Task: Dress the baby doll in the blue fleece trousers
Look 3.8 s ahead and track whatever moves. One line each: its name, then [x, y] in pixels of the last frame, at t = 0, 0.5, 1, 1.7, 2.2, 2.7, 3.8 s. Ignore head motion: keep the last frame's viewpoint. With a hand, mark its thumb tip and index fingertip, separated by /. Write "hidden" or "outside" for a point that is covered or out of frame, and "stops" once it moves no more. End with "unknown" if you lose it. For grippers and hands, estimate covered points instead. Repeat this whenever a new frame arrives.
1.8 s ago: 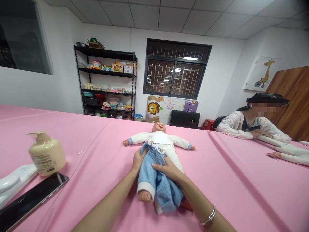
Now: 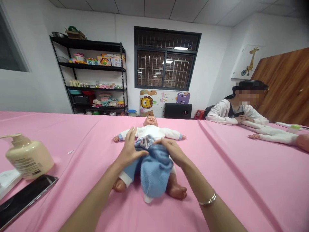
baby doll in white top with blue cuffs: [151, 138] [152, 142] [153, 141] [154, 139] [151, 141] [152, 141] [152, 149]
blue fleece trousers: [152, 165] [151, 174] [152, 177] [147, 164] [154, 160] [149, 159] [153, 164]
left hand: [146, 151]/[140, 132] [152, 168]/[153, 166] [154, 163]/[161, 168] [147, 142]/[149, 140] [152, 163]/[157, 144] [147, 145]/[150, 141] [142, 144]/[145, 143]
right hand: [162, 139]/[155, 145] [157, 157]/[158, 152] unknown

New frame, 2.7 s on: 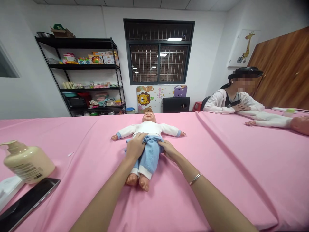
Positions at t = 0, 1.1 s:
baby doll in white top with blue cuffs: [148, 136] [149, 144]
right hand: [156, 141]/[154, 141] [167, 135]/[163, 137]

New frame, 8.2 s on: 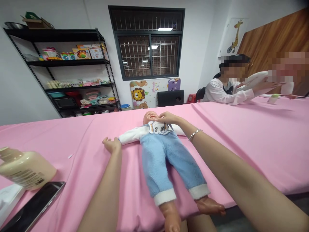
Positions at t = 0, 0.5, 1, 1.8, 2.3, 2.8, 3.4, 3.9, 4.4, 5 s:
left hand: [116, 138]/[108, 137] [148, 135]/[143, 142] [150, 137]/[145, 142] [146, 135]/[142, 130] [147, 135]/[147, 139] [141, 132]/[142, 138] [159, 128]/[160, 129] [165, 126]/[164, 125] [168, 126]/[169, 120] [171, 127]/[172, 117]
right hand: [155, 121]/[160, 122] [170, 130]/[167, 131] [173, 134]/[170, 134] [170, 131]/[168, 131] [173, 126]/[169, 129] [168, 127]/[164, 131] [173, 128]/[176, 132] [180, 135]/[185, 128] unknown

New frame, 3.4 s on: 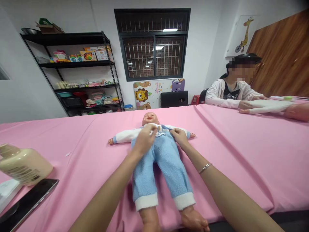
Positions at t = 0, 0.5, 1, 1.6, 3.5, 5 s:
blue fleece trousers: [157, 158] [157, 157] [157, 160] [158, 160] [151, 158] [152, 158]
left hand: [154, 131]/[155, 131] [162, 128]/[162, 127] [164, 128]/[166, 122] [167, 130]/[169, 119] [141, 128]/[140, 134] [134, 146]/[137, 140]
right hand: [170, 130]/[173, 134] [178, 138]/[184, 130] unknown

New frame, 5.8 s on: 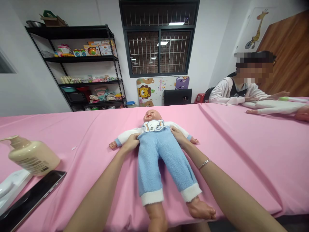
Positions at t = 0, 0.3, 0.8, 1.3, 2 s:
left hand: [141, 142]/[143, 141] [135, 139]/[138, 137] [139, 138]/[138, 132] [144, 134]/[142, 137] [141, 131]/[139, 129]
right hand: [168, 128]/[169, 131] [172, 129]/[174, 132] [142, 216]/[148, 198] [132, 225]/[139, 227] [164, 132]/[161, 128]

